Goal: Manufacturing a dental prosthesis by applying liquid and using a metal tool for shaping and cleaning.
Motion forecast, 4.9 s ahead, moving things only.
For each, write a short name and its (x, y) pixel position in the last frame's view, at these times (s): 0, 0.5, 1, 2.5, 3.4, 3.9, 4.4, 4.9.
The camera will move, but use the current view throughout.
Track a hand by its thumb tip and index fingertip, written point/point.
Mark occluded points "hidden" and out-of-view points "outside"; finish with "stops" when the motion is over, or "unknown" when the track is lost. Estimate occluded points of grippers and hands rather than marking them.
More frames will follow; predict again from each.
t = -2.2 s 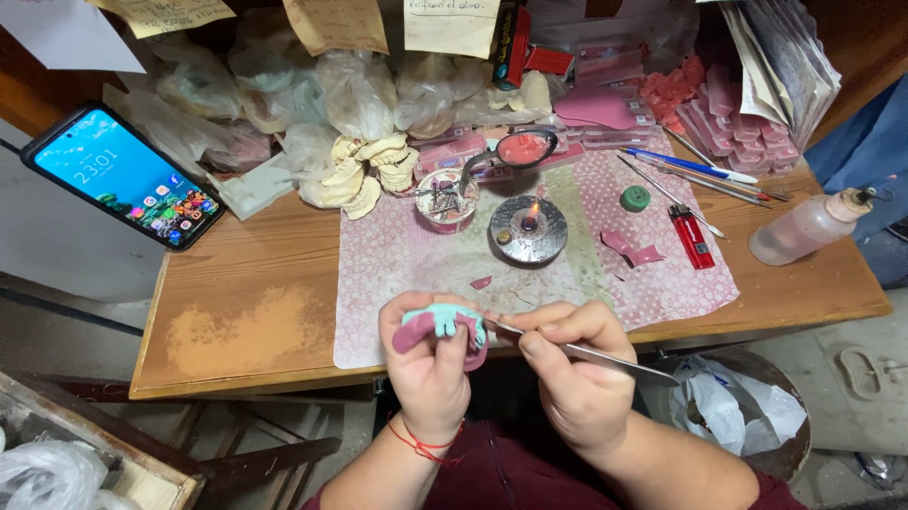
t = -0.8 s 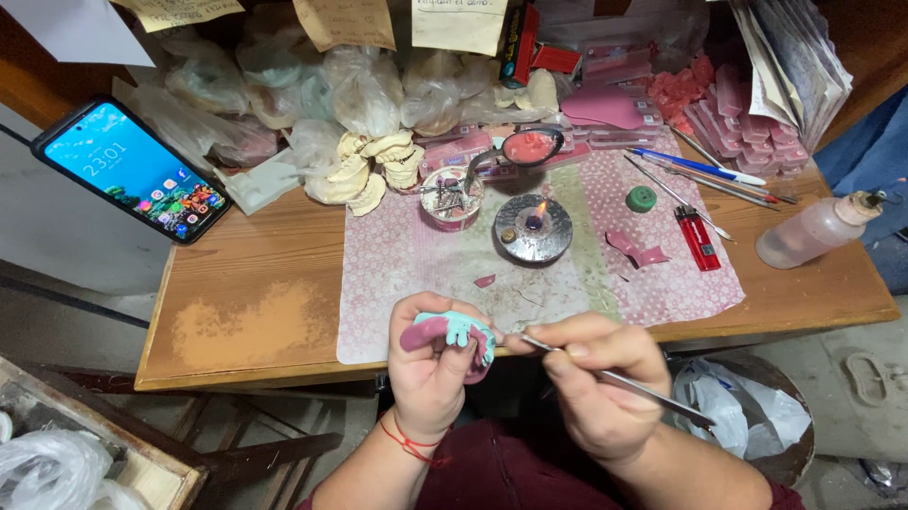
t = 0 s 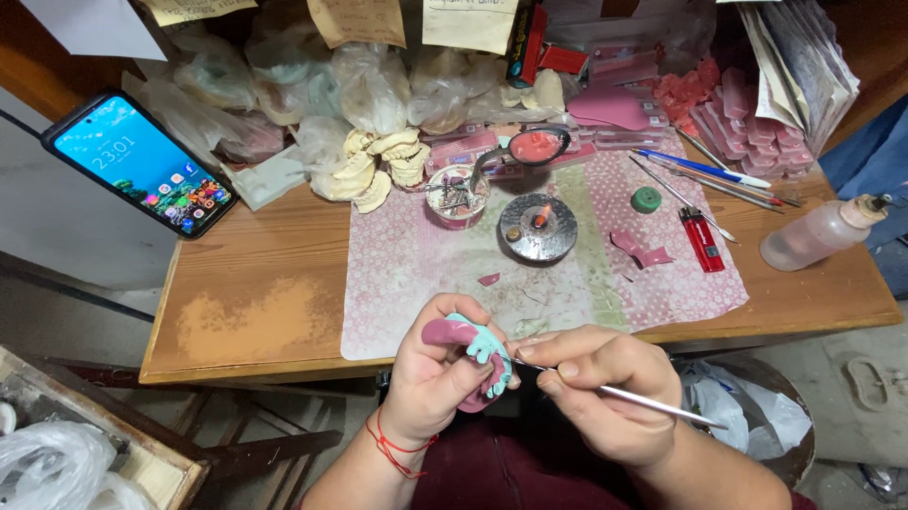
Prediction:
pink and turquoise dental model: (477, 351) (479, 350) (479, 339) (478, 341) (496, 315) (492, 306) (486, 303) (498, 307)
metal wax knife: (617, 394) (618, 402) (624, 388) (863, 323) (595, 356) (590, 354) (596, 361) (810, 293)
translucent squeeze bottle with nozzle: (817, 235) (817, 235) (817, 235) (817, 235) (547, 335) (540, 329) (545, 338) (783, 243)
left hand: (482, 363)/(480, 322) (483, 360)/(479, 321) (489, 345)/(481, 313) (480, 338)/(488, 308) (489, 327)/(491, 259) (480, 322)/(476, 248) (474, 320)/(465, 251) (499, 303)/(507, 290)
right hand: (546, 388)/(568, 383) (543, 385)/(566, 389) (558, 373)/(574, 363) (871, 265)/(892, 297) (537, 371)/(588, 353) (534, 362)/(585, 354) (539, 364)/(590, 362) (753, 255)/(812, 273)

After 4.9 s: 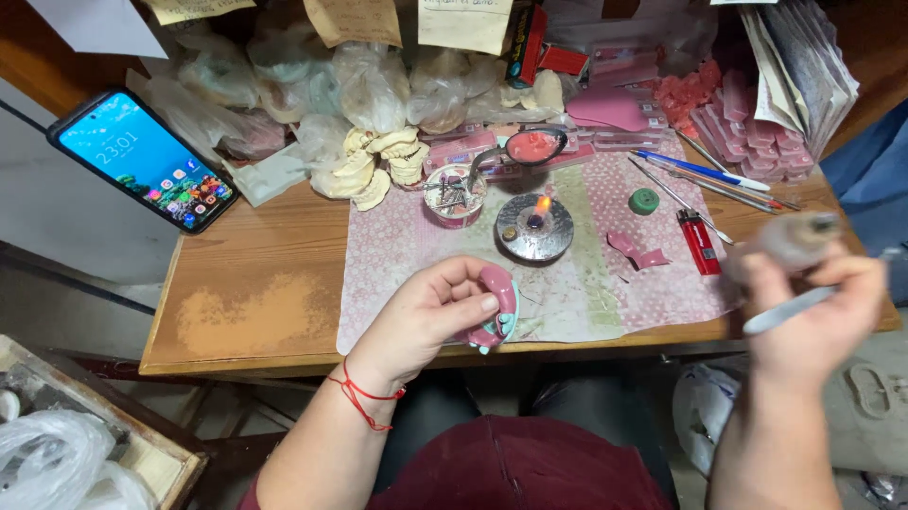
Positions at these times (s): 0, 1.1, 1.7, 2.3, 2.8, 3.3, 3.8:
pink and turquoise dental model: (497, 307) (512, 343) (500, 332) (497, 332) (501, 337) (512, 341) (513, 339)
metal wax knife: (812, 297) (591, 379) (647, 328) (606, 363) (601, 359) (610, 361) (613, 376)
translucent squeeze bottle with nozzle: (785, 246) (806, 237) stops
left hand: (498, 303)/(506, 290) (521, 339)/(527, 318) (510, 329)/(512, 313) (509, 328)/(513, 317) (513, 336)/(518, 318) (514, 340)/(523, 315) (512, 334)/(514, 306)
right hand: (755, 258)/(814, 278) (557, 397)/(568, 377) (635, 316)/(588, 284) (537, 351)/(551, 346) (536, 348)/(554, 348) (550, 353)/(572, 350) (560, 359)/(578, 360)

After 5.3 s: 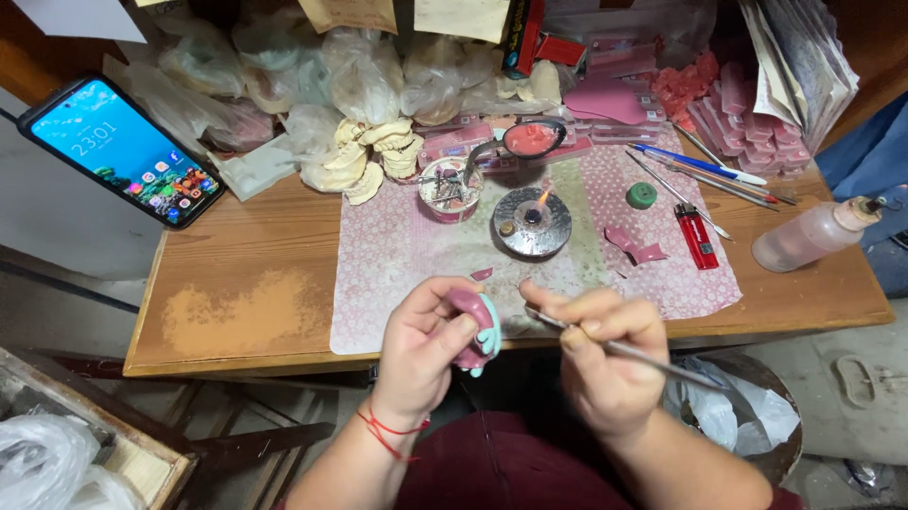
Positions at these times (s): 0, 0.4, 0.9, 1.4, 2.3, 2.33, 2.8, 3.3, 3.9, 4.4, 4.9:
pink and turquoise dental model: (478, 329) (476, 343) (472, 344) (473, 348) (486, 333) (485, 333) (489, 347) (494, 353) (495, 337) (491, 342) (485, 361)
metal wax knife: (624, 350) (613, 338) (602, 341) (601, 342) (566, 333) (559, 333) (569, 346) (573, 369) (575, 347) (548, 355) (544, 365)
left hand: (475, 321)/(476, 293) (483, 334)/(495, 310) (482, 337)/(494, 314) (482, 343)/(494, 320) (492, 340)/(500, 312) (493, 339)/(500, 313) (498, 349)/(507, 330) (497, 353)/(508, 339) (505, 332)/(512, 315) (500, 337)/(509, 319) (499, 347)/(511, 329)
right hand: (572, 336)/(593, 335) (534, 365)/(561, 355) (526, 365)/(550, 357) (521, 365)/(545, 361) (506, 316)/(518, 316) (504, 316)/(521, 319) (509, 331)/(551, 342) (513, 345)/(551, 355) (516, 315)/(563, 335) (502, 327)/(524, 343) (505, 338)/(519, 347)

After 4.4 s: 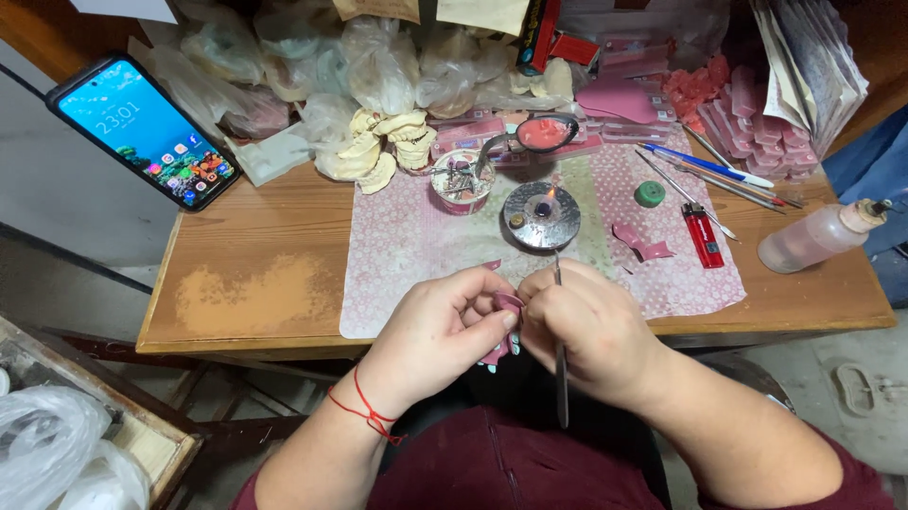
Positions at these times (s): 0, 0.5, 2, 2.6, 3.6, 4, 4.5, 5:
pink and turquoise dental model: (504, 327) (497, 345) (527, 339) (521, 344) (515, 312) (528, 301) (526, 292) (503, 277)
metal wax knife: (560, 340) (557, 350) (601, 366) (637, 358) (616, 337) (625, 335) (626, 349) (831, 279)
left hand: (511, 323)/(520, 306) (510, 334)/(522, 317) (535, 324)/(540, 307) (537, 334)/(544, 313) (510, 309)/(485, 259) (549, 346)/(507, 257) (551, 320)/(510, 235) (527, 301)/(469, 217)
right hand: (516, 311)/(537, 328) (518, 322)/(532, 332) (556, 333)/(592, 354) (587, 326)/(622, 339) (542, 312)/(594, 318) (558, 309)/(608, 315) (562, 314)/(607, 325) (781, 246)/(848, 268)

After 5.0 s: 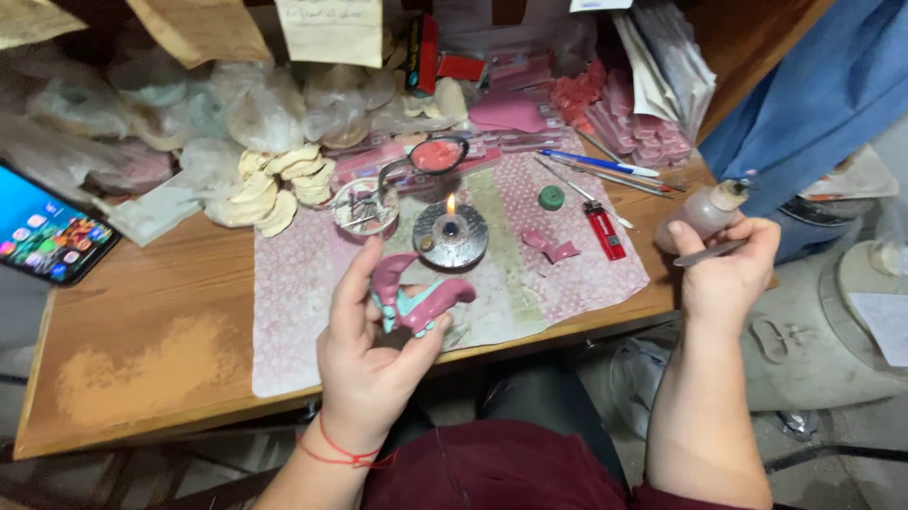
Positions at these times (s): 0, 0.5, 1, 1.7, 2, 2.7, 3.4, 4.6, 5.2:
pink and turquoise dental model: (416, 302) (437, 289) (425, 280) (379, 281) (394, 288) (397, 301) (393, 299) (405, 306) (401, 309)
metal wax knife: (721, 249) (571, 348) (529, 347) (700, 270) (730, 253) (547, 359) (497, 358) (477, 347) (488, 351)
translucent squeeze bottle with nozzle: (699, 218) (524, 309) (481, 313) (676, 225) (703, 218) (694, 218) stops
left hand: (444, 321)/(371, 246) (434, 295)/(408, 257) (410, 292)/(404, 252) (413, 302)/(346, 224) (427, 309)/(377, 235) (430, 306)/(383, 258) (418, 307)/(376, 263) (412, 310)/(395, 283) (412, 314)/(390, 291)
right hand: (676, 225)/(732, 238) (513, 345)/(564, 325) (472, 343)/(526, 338) (659, 238)/(708, 250) (688, 223)/(736, 238) (513, 344)/(511, 311) (454, 333)/(452, 317) (427, 320)/(433, 331) (440, 324)/(448, 335)

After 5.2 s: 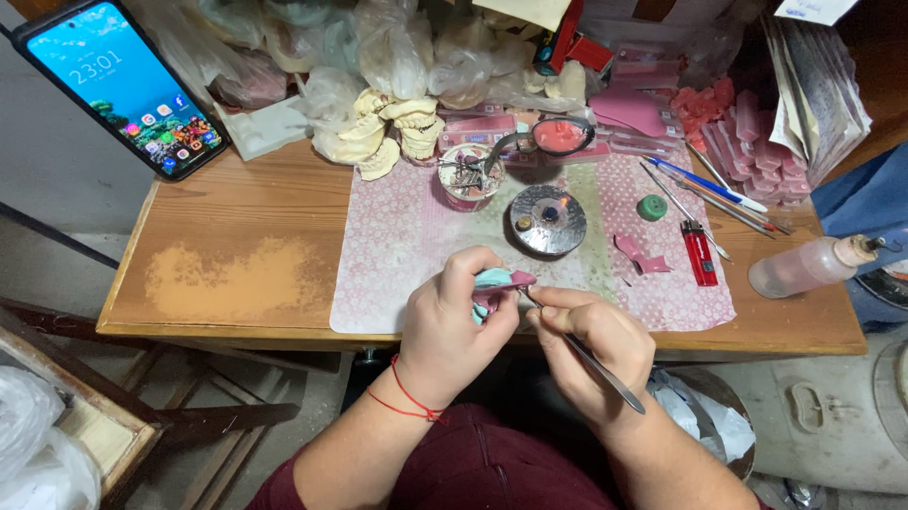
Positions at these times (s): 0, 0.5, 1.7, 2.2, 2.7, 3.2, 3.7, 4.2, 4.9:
pink and turquoise dental model: (495, 286) (479, 283) (470, 271) (478, 283) (517, 291) (520, 298) (511, 288) (522, 298) (538, 322)
metal wax knife: (582, 350) (584, 356) (576, 314) (710, 367) (810, 433) (606, 368) (588, 354) (609, 348) (639, 348)
small pink wax fragment: hidden (520, 283) hidden (663, 321) hidden hidden hidden hidden hidden
left hand: (501, 294)/(492, 265) (511, 295)/(478, 254) (498, 279)/(461, 243) (509, 299)/(481, 256) (543, 324)/(525, 264) (547, 327)/(530, 269) (538, 316)/(519, 259) (519, 297)/(514, 242) (506, 308)/(522, 272)
right hand: (535, 311)/(542, 324) (539, 329)/(556, 338) (527, 284)/(538, 270) (653, 342)/(699, 338) (757, 391)/(785, 414) (552, 339)/(592, 347) (532, 333)/(572, 343) (534, 338)/(581, 331) (573, 330)/(622, 323)

